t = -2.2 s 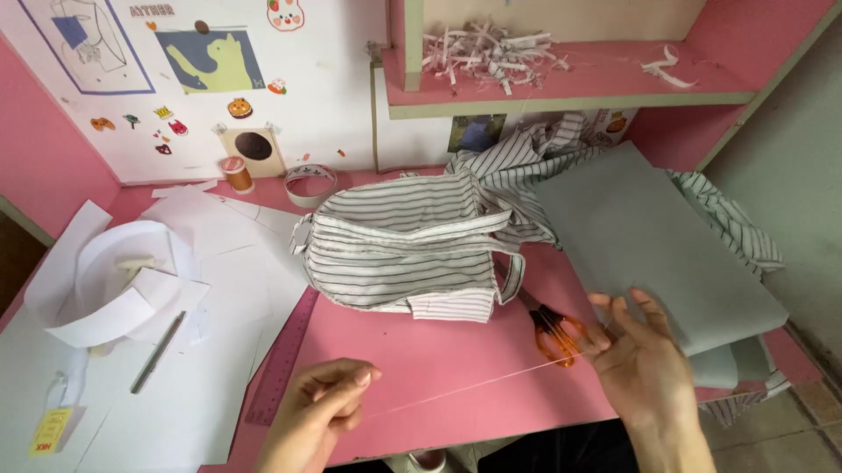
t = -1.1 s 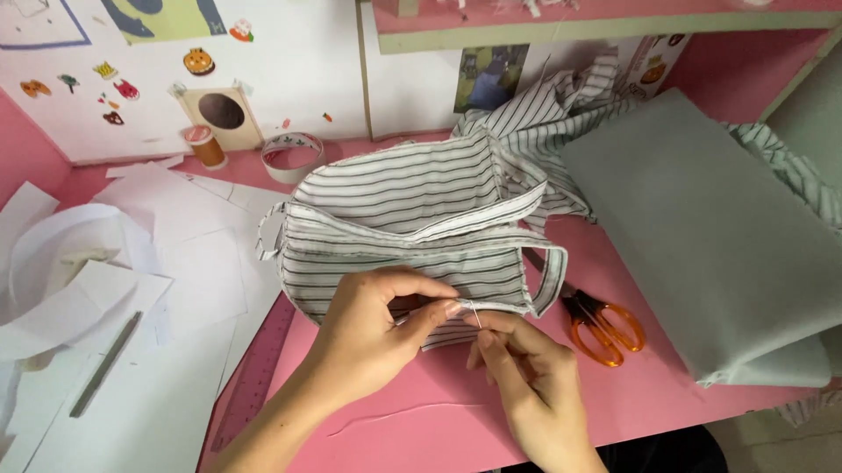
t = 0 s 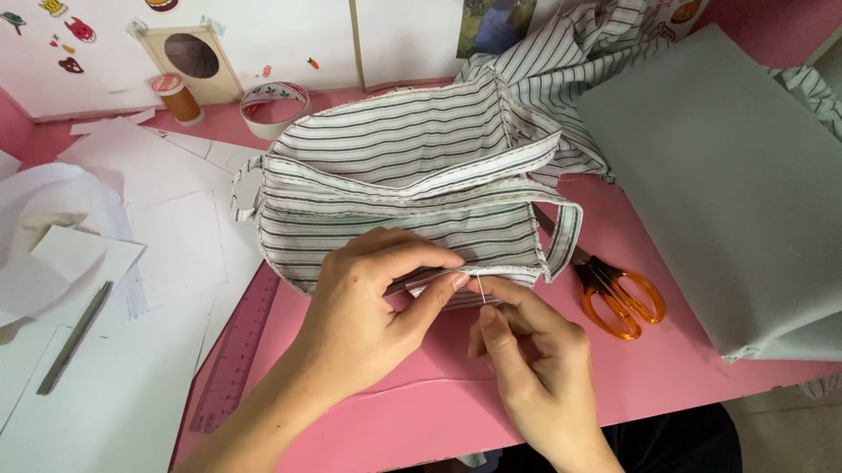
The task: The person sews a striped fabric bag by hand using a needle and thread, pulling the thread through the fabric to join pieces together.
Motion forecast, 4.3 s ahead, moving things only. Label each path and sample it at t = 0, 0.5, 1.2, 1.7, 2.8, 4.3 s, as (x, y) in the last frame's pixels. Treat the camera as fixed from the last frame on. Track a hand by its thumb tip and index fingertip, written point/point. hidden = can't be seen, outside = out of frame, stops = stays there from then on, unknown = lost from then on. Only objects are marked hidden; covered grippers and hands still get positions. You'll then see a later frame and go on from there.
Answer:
striped fabric bag: (401, 194) (404, 189) (399, 203) (411, 215) (429, 210) (418, 197)
sewing needle with white thread: (482, 292) (487, 291) (494, 324) (512, 354) (517, 346) (513, 295)
left hand: (464, 272)/(462, 265) (463, 270)/(462, 272) (473, 329)/(481, 316) (486, 365)/(502, 347) (519, 350)/(519, 334) (477, 301)/(490, 300)
right hand: (486, 313)/(469, 283) (496, 311)/(475, 297) (502, 330)/(494, 326) (523, 360)/(517, 345) (526, 357)/(523, 340) (532, 289)/(523, 291)

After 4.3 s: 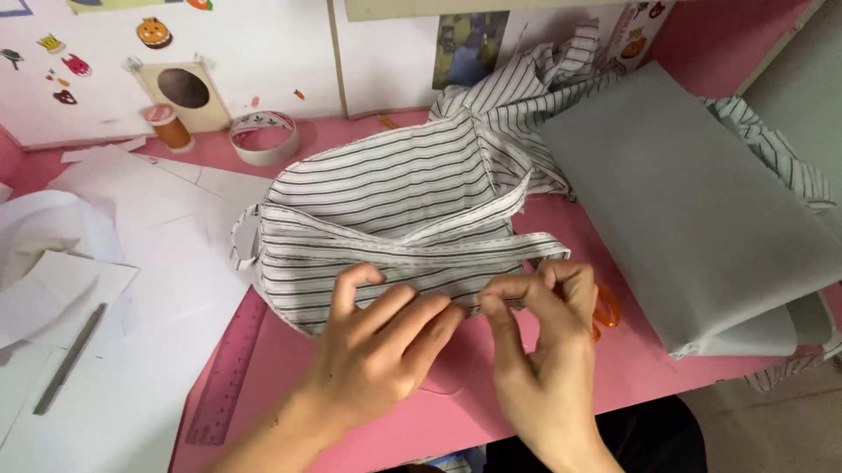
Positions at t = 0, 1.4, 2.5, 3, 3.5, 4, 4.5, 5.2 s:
sewing needle with white thread: (476, 305) (532, 304) (466, 314) (467, 315) (467, 316) (466, 315) (463, 316) (459, 316)
left hand: (443, 310)/(454, 309) (429, 277)/(436, 287) (450, 291)/(442, 279) (456, 295)/(445, 279) (456, 295)/(445, 279) (456, 293)/(445, 281) (456, 296)/(443, 279) (460, 312)/(443, 281)
right hand: (492, 299)/(485, 301) (559, 329)/(549, 304) (490, 327)/(480, 319) (489, 326)/(479, 320) (492, 326)/(482, 320) (491, 325)/(481, 317) (492, 326)/(477, 314) (472, 325)/(464, 323)

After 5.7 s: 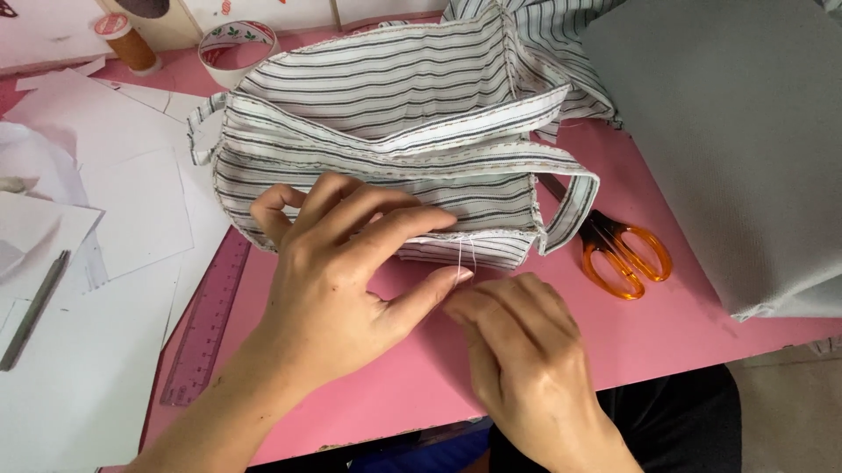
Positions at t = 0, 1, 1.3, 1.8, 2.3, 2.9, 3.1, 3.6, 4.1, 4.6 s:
striped fabric bag: (382, 145) (371, 154) (371, 156) (367, 147) (368, 153) (347, 165) (349, 159) (347, 151) (346, 144) (350, 142)
sewing needle with white thread: (457, 279) hidden hidden hidden (426, 375) (499, 263) (487, 284) (520, 252) (443, 236) (447, 226)
left hand: (469, 269)/(448, 224) (434, 255)/(427, 224) (411, 244)/(431, 229) (397, 245)/(426, 230) (418, 242)/(427, 221) (473, 285)/(457, 250) (471, 292)/(458, 253) (460, 311)/(444, 266) (362, 255)/(414, 237) (371, 248)/(410, 236)

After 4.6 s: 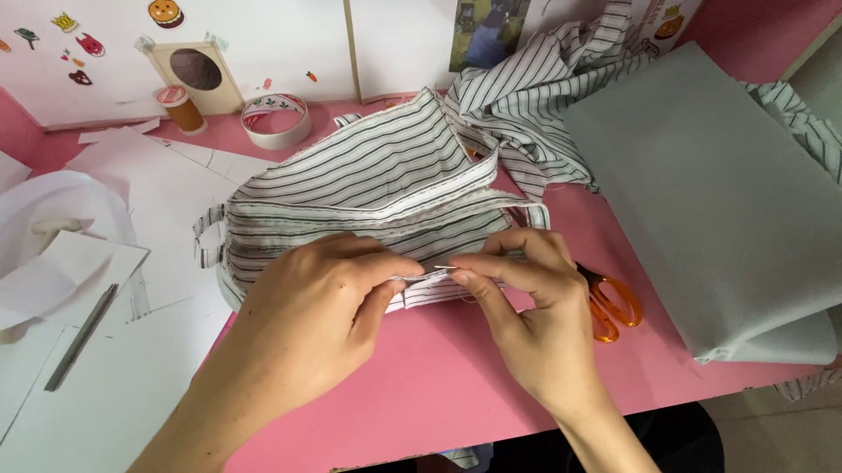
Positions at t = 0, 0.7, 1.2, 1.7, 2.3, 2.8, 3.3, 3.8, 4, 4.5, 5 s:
striped fabric bag: (375, 204) (374, 206) (378, 204) (383, 203) (393, 212) (400, 231) (397, 234) (400, 237) stops
sewing needle with white thread: (445, 268) (445, 269) (443, 276) (494, 261) (499, 314) (500, 358) (501, 358) (502, 361) (501, 365) (506, 367) (509, 368)
left hand: (387, 283)/(416, 275) (426, 293)/(440, 269) (436, 291)/(445, 285) (425, 292)/(453, 279) (451, 293)/(466, 281) (468, 345)/(497, 344) (470, 350)/(494, 341) (477, 345)/(501, 346) (488, 354)/(497, 351) (490, 357)/(499, 354) (490, 359)/(493, 363)
right hand: (459, 274)/(454, 258) (459, 270)/(450, 260) (455, 276)/(449, 267) (510, 265)/(507, 253) (513, 339)/(507, 328) (503, 367)/(500, 352) (508, 369)/(505, 351) (518, 371)/(505, 349) (528, 373)/(505, 351) (529, 369)/(509, 353) (520, 371)/(514, 363)

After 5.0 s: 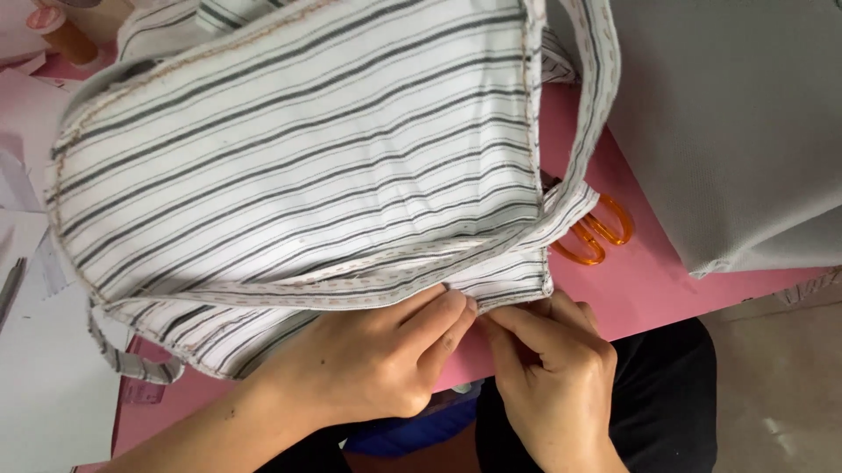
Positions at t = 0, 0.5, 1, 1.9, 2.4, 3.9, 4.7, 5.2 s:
striped fabric bag: (316, 177) (315, 166) (331, 170) (336, 173) (303, 134) (283, 116) stops
sewing needle with white thread: (479, 314) (492, 313) (474, 308) (464, 320) (443, 315) (380, 274) (393, 337) (377, 361)
left hand: (444, 315)/(450, 318) (431, 316)/(458, 312) (435, 320)/(464, 303) (432, 328)/(432, 330) (387, 263)/(396, 249) (351, 215)/(364, 202) (345, 200)/(362, 194) (334, 197)/(360, 201)
right hand: (492, 315)/(484, 308) (514, 319)/(517, 300) (517, 299)/(484, 298) (490, 322)/(476, 323) (478, 324)/(457, 330) (383, 318)/(392, 280) (345, 455)/(350, 456) unknown

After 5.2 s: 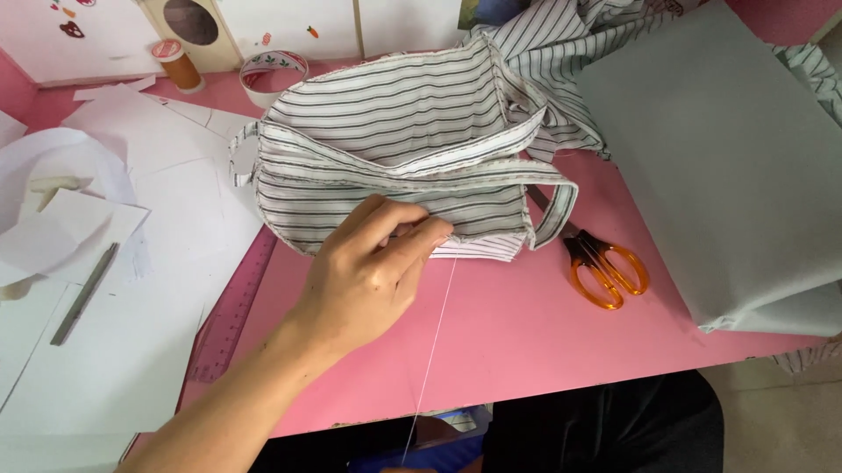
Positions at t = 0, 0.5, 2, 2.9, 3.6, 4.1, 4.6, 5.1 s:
striped fabric bag: (395, 155) (390, 164) (417, 187) (426, 195) (426, 199) (423, 201) (418, 200) (415, 196)
sewing needle with white thread: (432, 364) (424, 384) (500, 324) stops
left hand: (421, 222)/(445, 228) (435, 239)/(440, 226) (489, 320)/(501, 313) (496, 311)/(499, 318) (498, 309)/(500, 317) (498, 308)/(497, 319) (493, 311)/(493, 313) (483, 312)/(486, 311)

